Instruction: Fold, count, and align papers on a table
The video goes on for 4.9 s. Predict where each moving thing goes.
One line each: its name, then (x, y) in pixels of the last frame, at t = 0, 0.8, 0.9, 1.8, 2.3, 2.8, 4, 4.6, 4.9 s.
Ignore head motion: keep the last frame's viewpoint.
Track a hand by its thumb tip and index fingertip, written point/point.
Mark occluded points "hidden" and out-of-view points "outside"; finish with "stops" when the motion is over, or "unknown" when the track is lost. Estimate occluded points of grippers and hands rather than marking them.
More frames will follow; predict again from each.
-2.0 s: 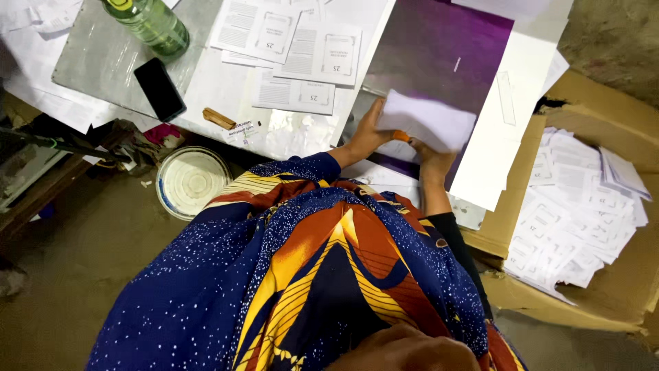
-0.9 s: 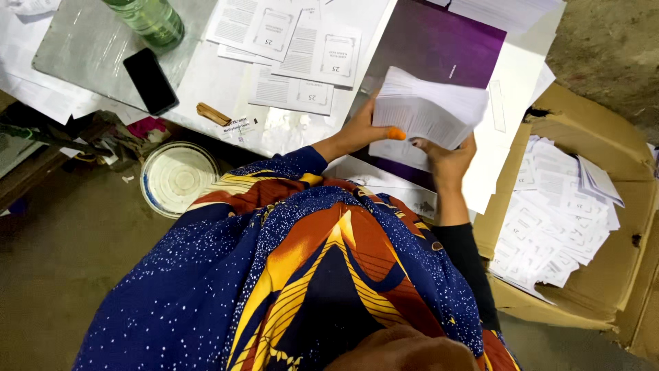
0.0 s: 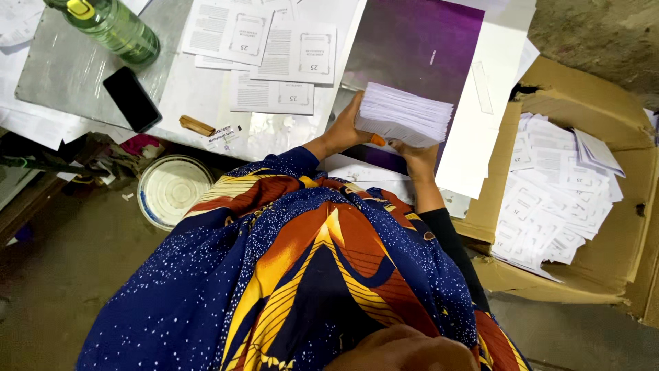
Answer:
thick stack of folded white papers: (404, 115) (395, 112) (401, 114) (400, 119) (400, 120) (401, 119) (396, 127) stops
folded printed sheet: hidden hidden hidden hidden (426, 94) (455, 84) (420, 96) (429, 96) (433, 96)
right hand: (384, 137)/(410, 117) (399, 142)/(434, 83) (426, 133)/(453, 79) (441, 99)/(441, 99) (462, 97)/(459, 94) (502, 94)/(496, 92) (460, 97)/(455, 103) (471, 105)/(473, 99) (467, 120)/(484, 109)

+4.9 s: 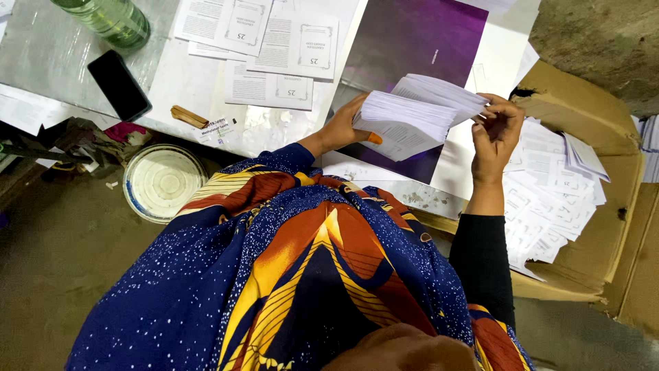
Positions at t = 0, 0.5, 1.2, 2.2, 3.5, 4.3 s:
folded printed sheet: (441, 95) (451, 93) (438, 95) (453, 97) (464, 96) (466, 83)
left hand: (382, 141)/(383, 99) (383, 141)/(383, 101) (383, 147)/(389, 115) stops
right hand: (474, 121)/(491, 111) (457, 117)/(466, 112) (455, 121)/(460, 122) (447, 111)/(448, 108) (455, 120)/(456, 115) (472, 115)/(468, 109)

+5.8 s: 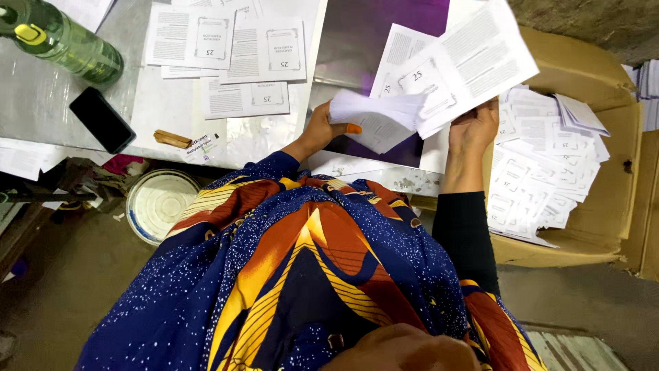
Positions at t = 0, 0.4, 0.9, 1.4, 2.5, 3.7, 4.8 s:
thick stack of folded white papers: (375, 117) (354, 78) (340, 74) (314, 73) stops
folded printed sheet with numbered pages: (463, 68) (484, 80) (455, 87) (416, 94) (392, 100) (368, 81) (371, 91)
left hand: (360, 133)/(357, 106) (350, 84)/(318, 73) (340, 81)/(300, 53) (359, 105)/(368, 88) (355, 120)/(353, 117) (331, 63)/(331, 66) (325, 68)/(296, 45)
right hand: (479, 94)/(484, 89) (489, 108)/(497, 100) (468, 115)/(478, 103) (446, 114)/(452, 100) (446, 111)/(441, 110) (413, 97)/(415, 87) (404, 105)/(407, 93)

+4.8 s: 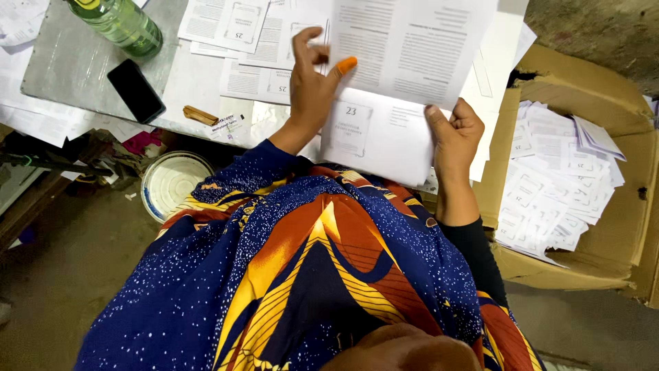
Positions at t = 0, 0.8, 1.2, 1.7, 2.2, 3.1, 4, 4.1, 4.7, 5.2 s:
folded printed sheet with numbered pages: (396, 91) (402, 67) (409, 79) (405, 80) (417, 88) (419, 90) (416, 86) (415, 83) (418, 89) (418, 80)
left hand: (353, 64)/(326, 38) (380, 108)/(396, 93) (371, 105)/(390, 97) (306, 37)/(303, 58) (282, 26)/(288, 39) (288, 36)/(293, 47) (297, 39)/(298, 57) (297, 38)/(296, 57) (295, 45)/(302, 51) (317, 55)/(319, 62)
right hand: (428, 108)/(433, 96) (380, 125)/(404, 105) (384, 125)/(409, 107) (493, 112)/(504, 105) (530, 118)/(544, 109) (531, 123)/(545, 116) (532, 118)/(546, 113) (532, 116)/(548, 111) (531, 116)/(544, 117) (521, 113)/(534, 118)

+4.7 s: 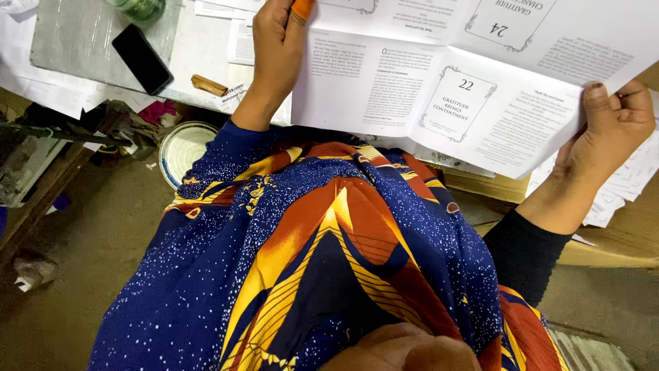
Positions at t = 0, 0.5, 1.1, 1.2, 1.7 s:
folded printed sheet with numbered pages: (449, 54) (451, 43) (436, 30) (448, 25) (439, 26)
left hand: (303, 1)/(312, 9) (329, 14)/(332, 22) (401, 54)/(410, 53) (398, 52)/(410, 54) (408, 82)/(423, 49)
right hand: (586, 85)/(604, 86) (575, 83)/(593, 89) (407, 80)/(419, 81) (406, 80)/(408, 70) (411, 75)/(427, 56)

